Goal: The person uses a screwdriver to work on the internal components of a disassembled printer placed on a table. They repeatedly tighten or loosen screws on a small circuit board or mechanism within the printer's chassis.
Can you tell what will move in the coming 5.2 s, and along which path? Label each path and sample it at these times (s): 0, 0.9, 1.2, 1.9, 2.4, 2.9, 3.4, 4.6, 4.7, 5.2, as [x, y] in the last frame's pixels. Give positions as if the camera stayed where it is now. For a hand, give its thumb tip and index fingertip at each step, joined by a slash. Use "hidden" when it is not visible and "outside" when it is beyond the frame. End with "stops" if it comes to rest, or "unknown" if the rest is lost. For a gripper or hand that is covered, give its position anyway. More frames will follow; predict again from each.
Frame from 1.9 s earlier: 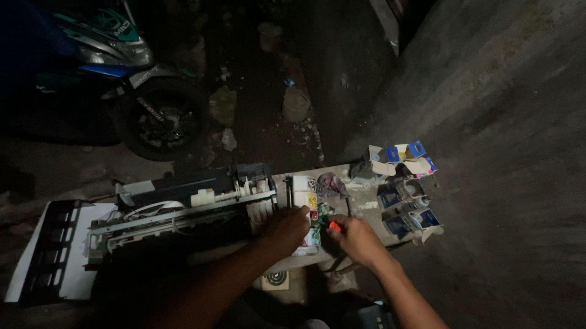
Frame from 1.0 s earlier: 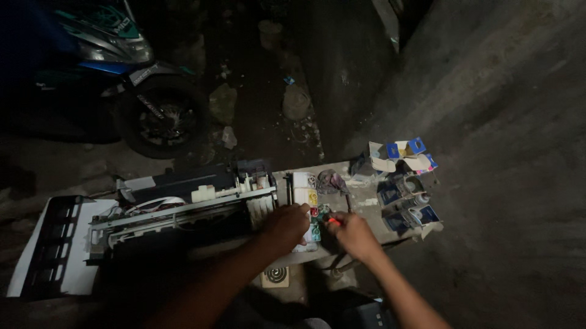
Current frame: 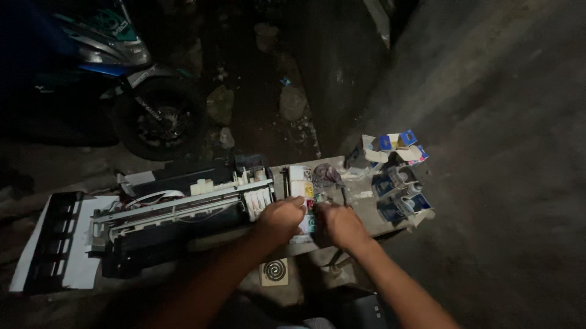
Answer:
orange-handled screwdriver: [324, 211] [327, 213] [327, 213] [321, 215] [322, 216] [321, 216] [345, 212] [367, 200] stops
small teal-stained wipe: [321, 200] [321, 201] [324, 200] [319, 204] [319, 202] [317, 203] [322, 207] [343, 191] [341, 191] [346, 193]
left hand: [297, 234]/[297, 216] [295, 232]/[295, 216] [307, 213]/[307, 205] [301, 230]/[302, 210] [297, 227]/[298, 210] [298, 216]/[293, 215] [298, 234]/[296, 215] [310, 191]/[310, 189] [325, 178]/[329, 168] [340, 193]/[341, 189]
right hand: [329, 221]/[323, 210] [324, 216]/[323, 209] [327, 217]/[325, 211] [315, 217]/[317, 211] [320, 219]/[318, 208] [315, 219]/[316, 209] [336, 215]/[338, 207] [352, 205]/[356, 200] [351, 209]/[353, 199] [361, 208]/[360, 198]

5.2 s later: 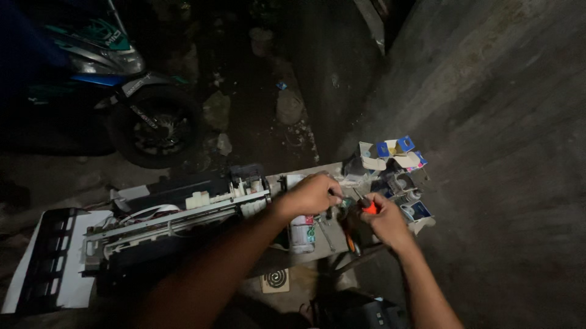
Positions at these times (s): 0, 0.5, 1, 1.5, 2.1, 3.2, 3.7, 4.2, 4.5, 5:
orange-handled screwdriver: [367, 206] [357, 202] [332, 205] [332, 204] [335, 206] [328, 207] [332, 208] [319, 207] stops
small teal-stained wipe: [346, 201] [342, 195] [317, 206] [317, 205] [319, 203] [313, 209] [312, 209] hidden hidden hidden
left hand: [340, 202]/[341, 197] [339, 195]/[346, 191] [306, 204]/[308, 202] [298, 213]/[309, 208] [305, 214]/[307, 209] [300, 216]/[306, 210] [300, 217]/[300, 213] [300, 218]/[304, 203] [302, 220]/[302, 209] [304, 224]/[301, 208]
right hand: [361, 216]/[360, 206] [345, 206]/[354, 192] [328, 209]/[327, 197] [329, 208]/[329, 196] [328, 211]/[331, 200] [320, 216]/[316, 208] [328, 214]/[332, 202] [327, 214]/[318, 198] [324, 214]/[315, 201] [327, 214]/[317, 196]

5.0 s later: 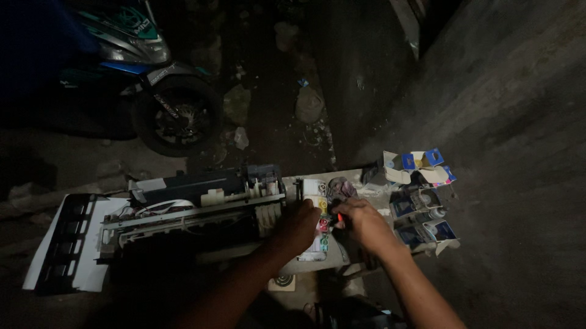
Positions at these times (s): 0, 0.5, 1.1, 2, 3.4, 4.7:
left hand: [318, 234]/[317, 217] [316, 242]/[315, 218] [316, 243]/[314, 220] [318, 244]/[311, 223] [314, 244]/[309, 223] [313, 244]/[307, 228]
right hand: [344, 227]/[335, 207] [345, 214]/[326, 207] [342, 214]/[325, 210] [349, 222]/[335, 209] [345, 212]/[328, 207] [349, 218]/[343, 217]

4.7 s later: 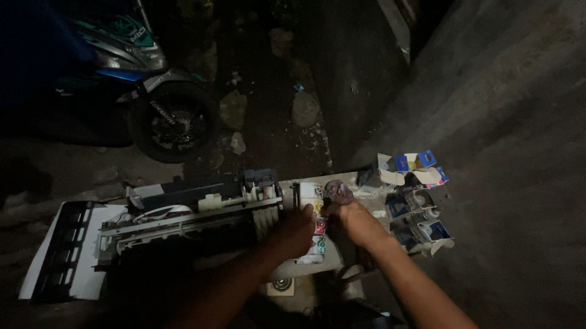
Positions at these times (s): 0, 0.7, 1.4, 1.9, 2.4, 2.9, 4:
left hand: [311, 246]/[305, 230] [313, 244]/[309, 229] [311, 245]/[304, 231] [308, 241]/[305, 232] [306, 242]/[305, 230] [307, 241]/[307, 228] [299, 240]/[302, 225]
right hand: [347, 219]/[341, 218] [344, 225]/[336, 213] [343, 227]/[326, 213] [341, 217]/[339, 214] [344, 229]/[331, 212] [333, 227]/[329, 213] [337, 214]/[332, 212]

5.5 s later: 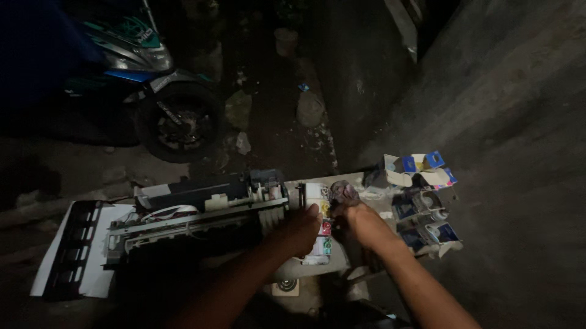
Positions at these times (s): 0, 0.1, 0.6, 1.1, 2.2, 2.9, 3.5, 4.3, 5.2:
orange-handled screwdriver: [338, 219] [340, 215] [339, 222] [338, 226] [338, 226] [342, 222] [338, 216] [349, 222] [369, 209]
small teal-stained wipe: hidden hidden hidden hidden hidden hidden hidden [330, 209] [339, 196]
left hand: [307, 240]/[314, 224] [305, 243]/[310, 225] [311, 231]/[316, 220] stops
right hand: [349, 225]/[335, 213] [347, 217]/[347, 217] [344, 226]/[337, 217] [341, 234]/[333, 214] [346, 238]/[335, 216] [346, 228]/[337, 216] [345, 221]/[345, 218] [342, 227]/[343, 220] [362, 218]/[361, 207]

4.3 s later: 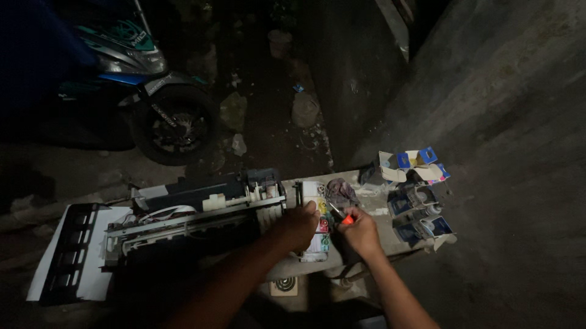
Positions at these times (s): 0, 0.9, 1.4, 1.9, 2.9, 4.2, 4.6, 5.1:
orange-handled screwdriver: [346, 218] [366, 205] [399, 202] [393, 212] [387, 219] [372, 205] [372, 193] [362, 209]
small teal-stained wipe: [328, 207] [336, 193] [372, 197] [369, 198] [366, 210] [359, 189] stops
purple-stained rag: [341, 192] [341, 192] [341, 192] [344, 191] [349, 189] [350, 181] [355, 180] [349, 199]
left hand: [309, 227]/[312, 221] [308, 228]/[311, 224] [329, 200]/[342, 184] [359, 208]/[358, 199] [335, 190]/[343, 183] [343, 175]/[342, 174] [351, 173]/[353, 172] [340, 201]/[343, 197]
right hand: [340, 224]/[341, 217] [359, 214]/[358, 203] [384, 211]/[387, 204] [380, 220]/[384, 212] [371, 217]/[374, 214] [360, 203]/[367, 197] [357, 193]/[359, 184] [347, 206]/[348, 203]

